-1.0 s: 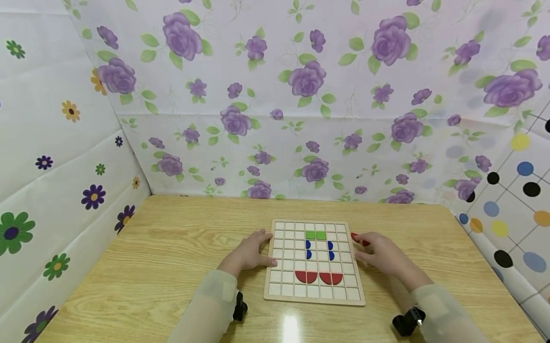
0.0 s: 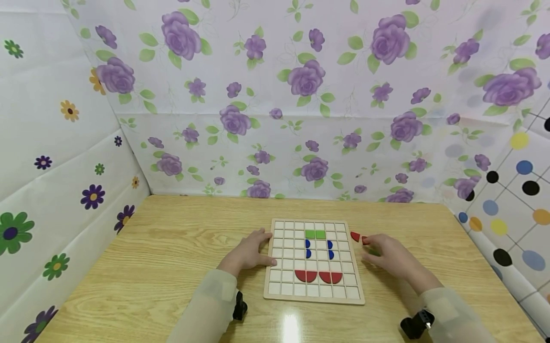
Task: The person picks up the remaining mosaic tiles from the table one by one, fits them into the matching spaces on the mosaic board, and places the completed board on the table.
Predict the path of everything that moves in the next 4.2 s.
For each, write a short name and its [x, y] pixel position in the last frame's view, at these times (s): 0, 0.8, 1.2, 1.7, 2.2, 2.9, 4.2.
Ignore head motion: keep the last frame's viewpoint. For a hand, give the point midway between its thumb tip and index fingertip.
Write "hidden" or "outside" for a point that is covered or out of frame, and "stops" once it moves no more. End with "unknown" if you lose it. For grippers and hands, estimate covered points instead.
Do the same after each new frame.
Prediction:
green square tile: hidden [372, 254] [372, 254] [372, 254] [371, 254] [369, 252] [358, 248]
right hand: [357, 246] [361, 252] [363, 253] [364, 254] [364, 253] [362, 250] [351, 247]

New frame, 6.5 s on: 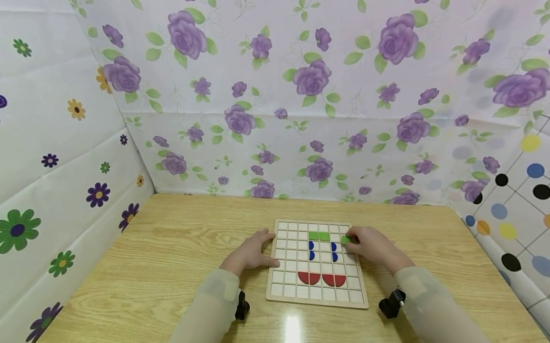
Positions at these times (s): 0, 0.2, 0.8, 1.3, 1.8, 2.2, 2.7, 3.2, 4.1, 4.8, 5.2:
green square tile: [345, 240] [345, 239] [341, 238] [338, 237] stops
right hand: [341, 239] [340, 239] [336, 237] stops

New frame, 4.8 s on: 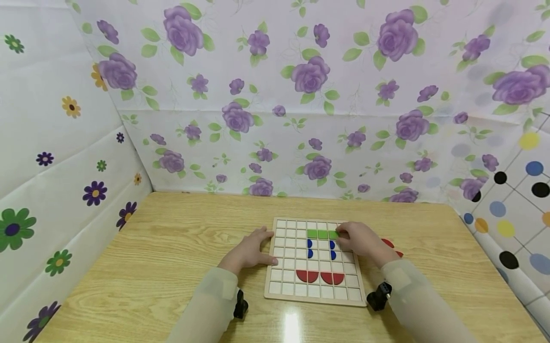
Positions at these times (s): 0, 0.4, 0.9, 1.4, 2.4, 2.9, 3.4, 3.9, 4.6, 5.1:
right hand: [331, 233] [332, 233] [336, 232] [340, 232] [347, 232] [349, 232] [351, 234] [350, 233] [349, 232] [348, 228]

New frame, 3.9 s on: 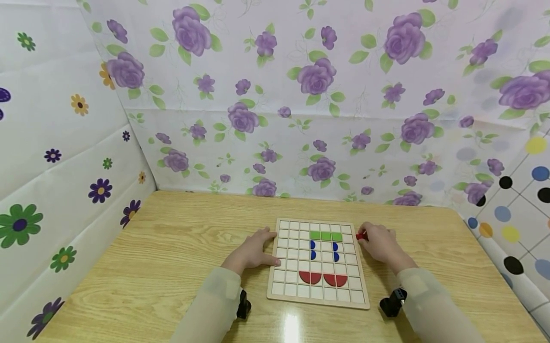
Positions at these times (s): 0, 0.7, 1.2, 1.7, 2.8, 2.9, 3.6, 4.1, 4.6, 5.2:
red quarter-circle tile: [361, 235] [361, 235] [361, 233] [359, 234] [348, 242] [347, 243] [342, 246] [340, 247] [338, 248] [335, 250]
right hand: [353, 235] [352, 234] [351, 230] [351, 232] [342, 238] [341, 239] [337, 242] [336, 243] [335, 245] [333, 247]

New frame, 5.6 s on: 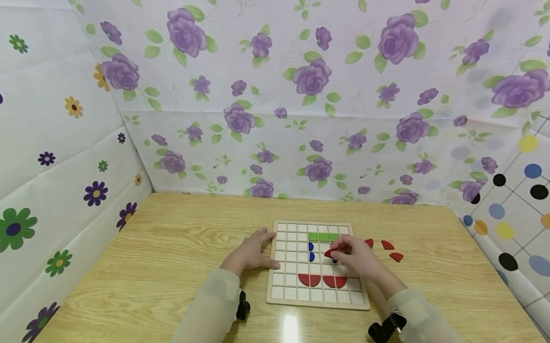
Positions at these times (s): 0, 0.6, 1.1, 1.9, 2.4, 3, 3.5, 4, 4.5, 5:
red quarter-circle tile: [329, 252] [320, 253] [313, 254] [308, 261] [305, 263] [303, 267] stops
right hand: [326, 250] [317, 251] [310, 252] [305, 257] [302, 259] [300, 262] [300, 262] [300, 266] [303, 266] [310, 261]

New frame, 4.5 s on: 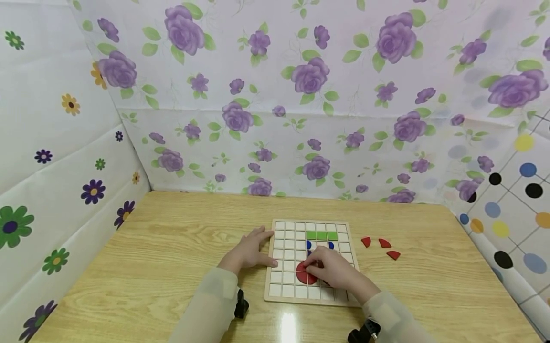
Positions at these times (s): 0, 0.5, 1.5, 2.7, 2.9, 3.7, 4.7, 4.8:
right hand: [300, 265] [308, 260] [328, 252] [349, 241] [352, 240] [357, 236] [359, 240] [360, 241]

